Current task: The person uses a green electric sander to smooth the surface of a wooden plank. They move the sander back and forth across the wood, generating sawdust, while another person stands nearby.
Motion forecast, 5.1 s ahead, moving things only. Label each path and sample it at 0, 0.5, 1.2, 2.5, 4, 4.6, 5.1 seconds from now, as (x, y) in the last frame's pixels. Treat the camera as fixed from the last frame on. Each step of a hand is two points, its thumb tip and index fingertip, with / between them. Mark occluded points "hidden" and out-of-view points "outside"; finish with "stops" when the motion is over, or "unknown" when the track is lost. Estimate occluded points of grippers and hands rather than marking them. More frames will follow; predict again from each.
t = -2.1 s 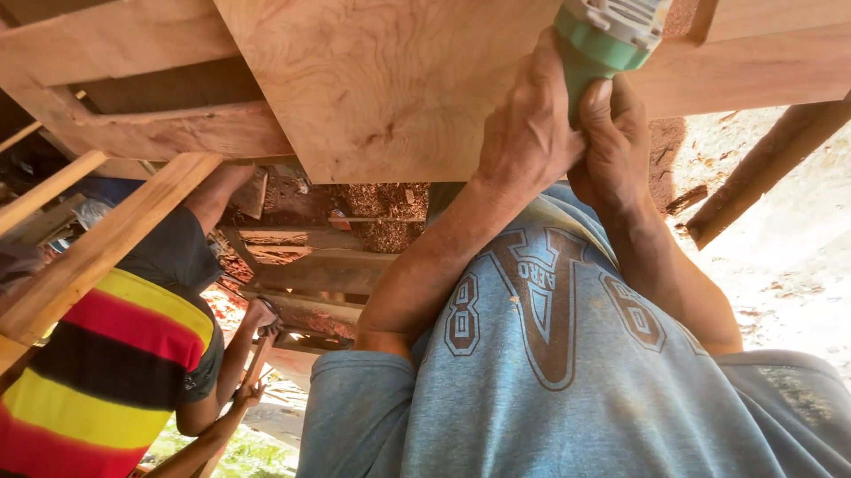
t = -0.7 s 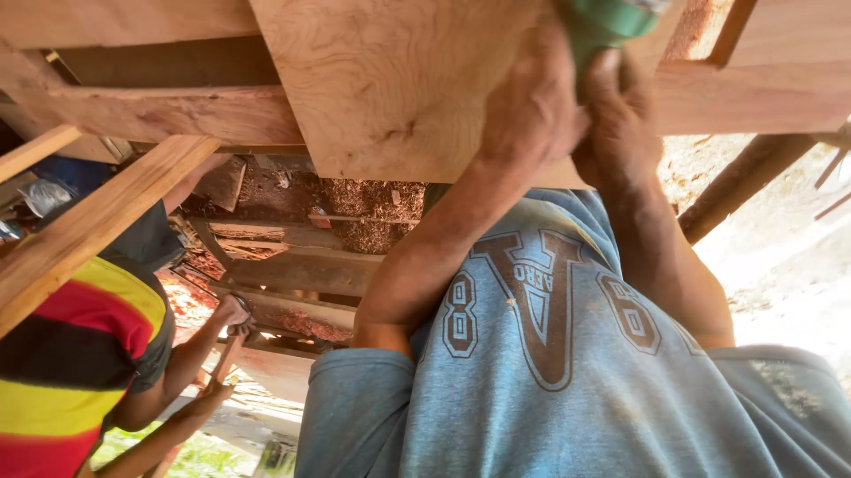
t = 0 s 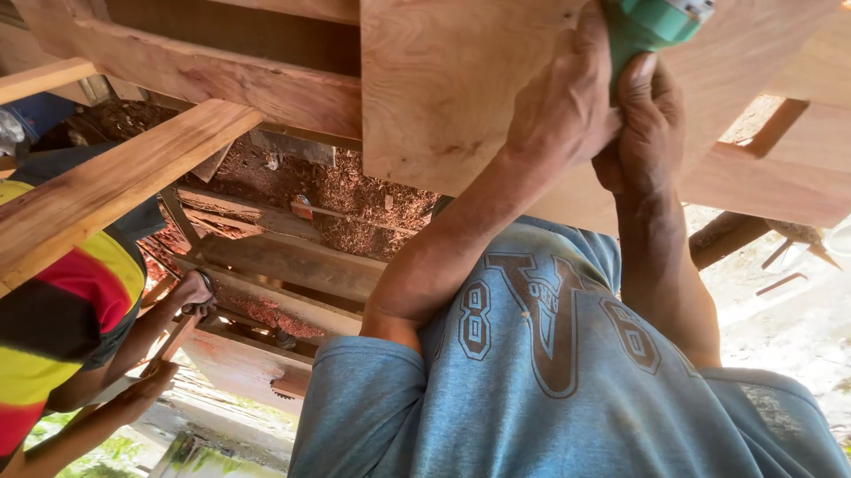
green electric sander: (644, 29) (454, 5) (376, 15) (467, 46) (702, 3) outside outside
left hand: (646, 65)/(596, 1) (479, 30)/outside (406, 39)/(371, 13) (485, 73)/(445, 32) (709, 36)/outside outside outside
right hand: (646, 57)/(604, 38) (454, 23)/outside (380, 24)/(367, 30) (479, 67)/(454, 47) (726, 17)/outside outside outside

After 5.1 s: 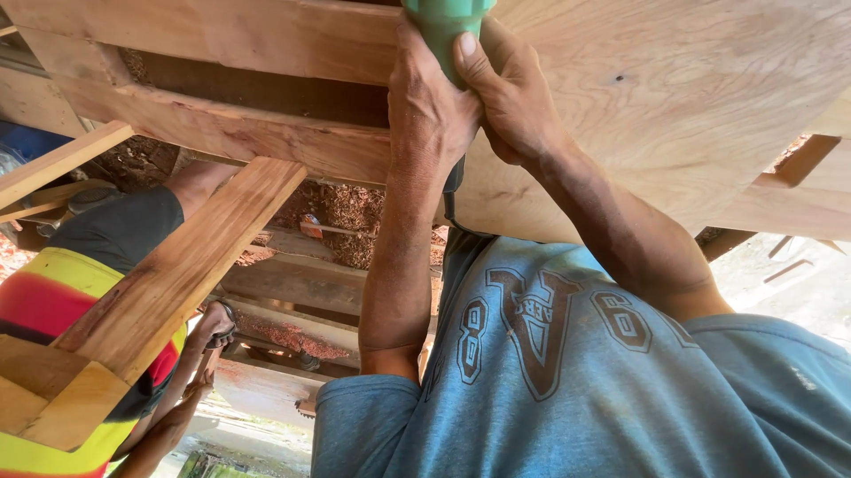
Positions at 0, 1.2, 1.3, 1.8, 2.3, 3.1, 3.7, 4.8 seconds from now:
green electric sander: (447, 21) (698, 50) (715, 54) (815, 69) (798, 104) (551, 77) (439, 85) (692, 139)
left hand: (483, 43)/(429, 8) (711, 87)/(655, 53) (726, 91)/(664, 54) (819, 106)/(755, 55) (792, 139)/(740, 73) (572, 97)/(522, 60) (469, 108)/(432, 82) (696, 167)/(644, 131)
right hand: (461, 36)/(429, 28) (738, 78)/(671, 64) (762, 83)/(692, 69) outside/(799, 64) (829, 135)/(772, 113) (566, 104)/(530, 80) (455, 110)/(431, 94) (736, 174)/(675, 140)

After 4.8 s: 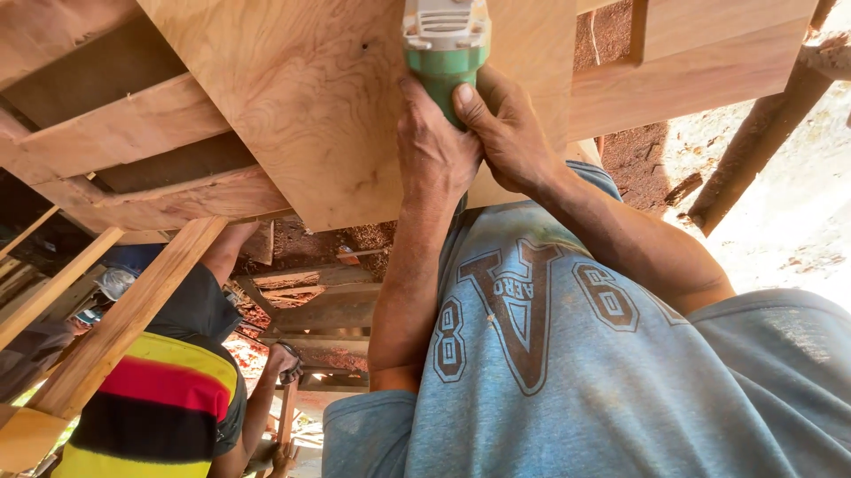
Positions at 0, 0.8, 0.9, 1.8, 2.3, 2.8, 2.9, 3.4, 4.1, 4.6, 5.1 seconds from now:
green electric sander: (445, 69) (489, 62) (460, 66) (159, 59) outside outside outside outside outside (146, 2) (115, 16)
left hand: (474, 92)/(429, 77) (516, 95)/(453, 48) (486, 91)/(432, 54) (187, 69)/(176, 67) (264, 3)/outside outside outside outside outside (186, 1)/(159, 1) (149, 13)/(127, 11)
right hand: (461, 91)/(430, 77) (490, 89)/(470, 90) (457, 93)/(440, 91) (158, 80)/(181, 86) (221, 1)/(227, 13) outside outside outside outside (118, 4)/(134, 7) (88, 17)/(110, 32)

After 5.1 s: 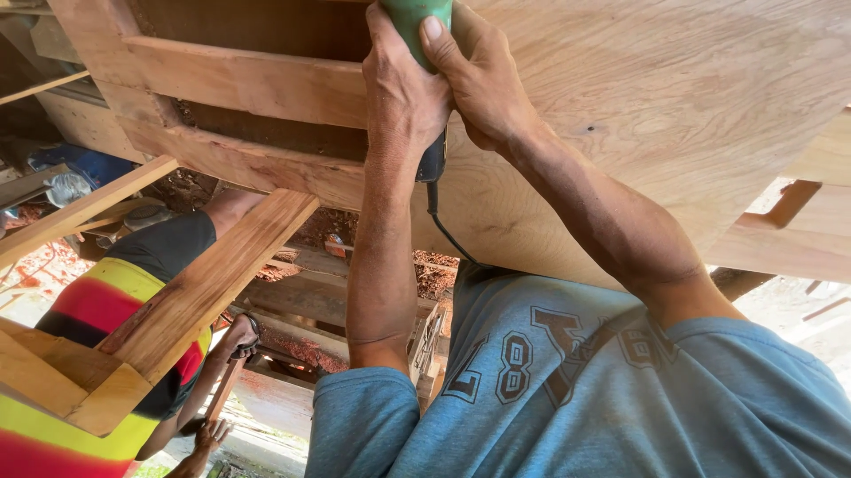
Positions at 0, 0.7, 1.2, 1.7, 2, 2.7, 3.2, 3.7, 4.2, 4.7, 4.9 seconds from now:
green electric sander: (418, 16) (605, 22) (739, 39) (836, 50) (843, 61) (642, 38) (436, 45) (479, 83) (635, 103) (751, 128) (761, 136)
left hand: (447, 27)/(404, 5) (622, 56)/(573, 20) (755, 76)/(691, 38) (843, 89)/(777, 38) outside/(780, 58) (650, 67)/(601, 33) (469, 65)/(430, 40) (503, 104)/(460, 76) (647, 130)/(600, 100) (758, 156)/(700, 120) (736, 174)/(702, 106)
right hand: (424, 19)/(404, 27) (634, 43)/(581, 35) (782, 63)/(709, 50) outside/(818, 37) outside/(823, 49) (659, 61)/(612, 53) (435, 67)/(417, 39) (488, 108)/(464, 99) (662, 130)/(614, 116) (784, 167)/(723, 122) (773, 169)/(739, 146)

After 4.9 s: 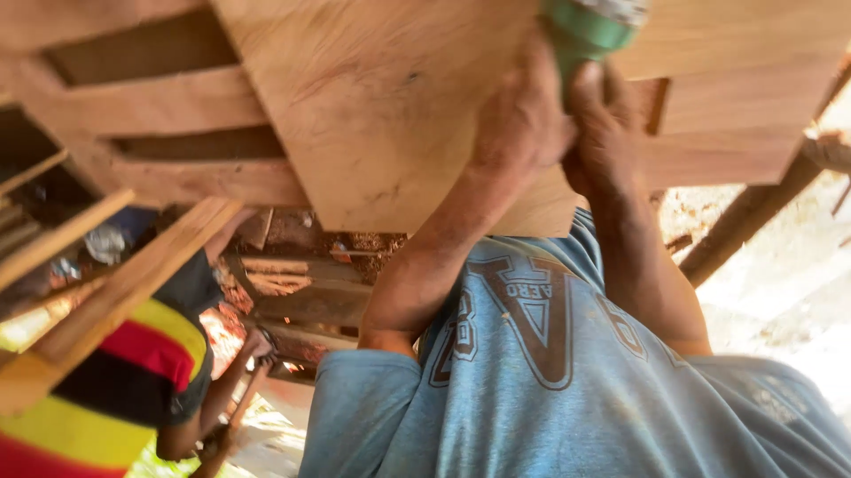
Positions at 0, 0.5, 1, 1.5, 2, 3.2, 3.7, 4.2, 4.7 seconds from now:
green electric sander: (585, 35) (443, 70) (310, 88) (276, 118) (424, 118) (326, 150) (315, 182) (488, 217) (382, 315)
left hand: (581, 81)/(534, 20) (466, 98)/(424, 59) (339, 104)/(309, 85) (296, 129)/(277, 113) (445, 137)/(407, 104) (340, 160)/(322, 139) (339, 192)/(310, 173) (501, 237)/(469, 201) (408, 315)/(383, 296)
right hand: (590, 63)/(566, 50) (439, 94)/(420, 83) (301, 111)/(301, 93) (275, 136)/(275, 124) (427, 145)/(410, 121) (319, 173)/(317, 157) (305, 205)/(311, 190) (481, 254)/(470, 220) (399, 337)/(387, 287)

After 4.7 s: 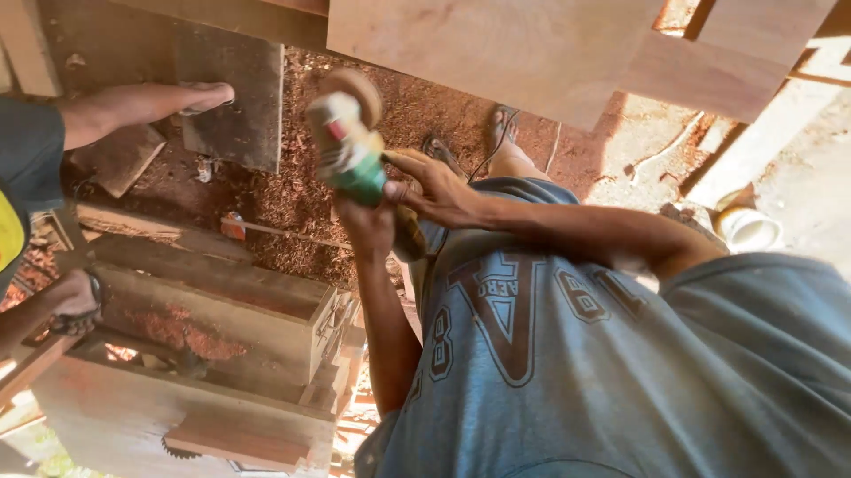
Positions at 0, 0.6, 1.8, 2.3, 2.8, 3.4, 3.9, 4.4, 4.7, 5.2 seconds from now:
green electric sander: (362, 178) (313, 250) (308, 216) (308, 230) (273, 249) (313, 245) (320, 266) (289, 248) (297, 245) (327, 393)
wide wooden plank: (492, 40) (492, 40) hidden hidden (505, 6) hidden hidden (660, 17) (604, 32) (569, 37)
left hand: (395, 185)/(364, 164) (329, 244)/(320, 240) (333, 221)/(309, 206) (330, 230)/(313, 222) (301, 257)/(291, 246) (342, 253)/(323, 234) (344, 270)/(326, 262) (316, 259)/(306, 254) (332, 253)/(316, 234) (395, 391)/(336, 379)
right hand: (389, 191)/(376, 149) (504, 70)/(484, 28) unknown

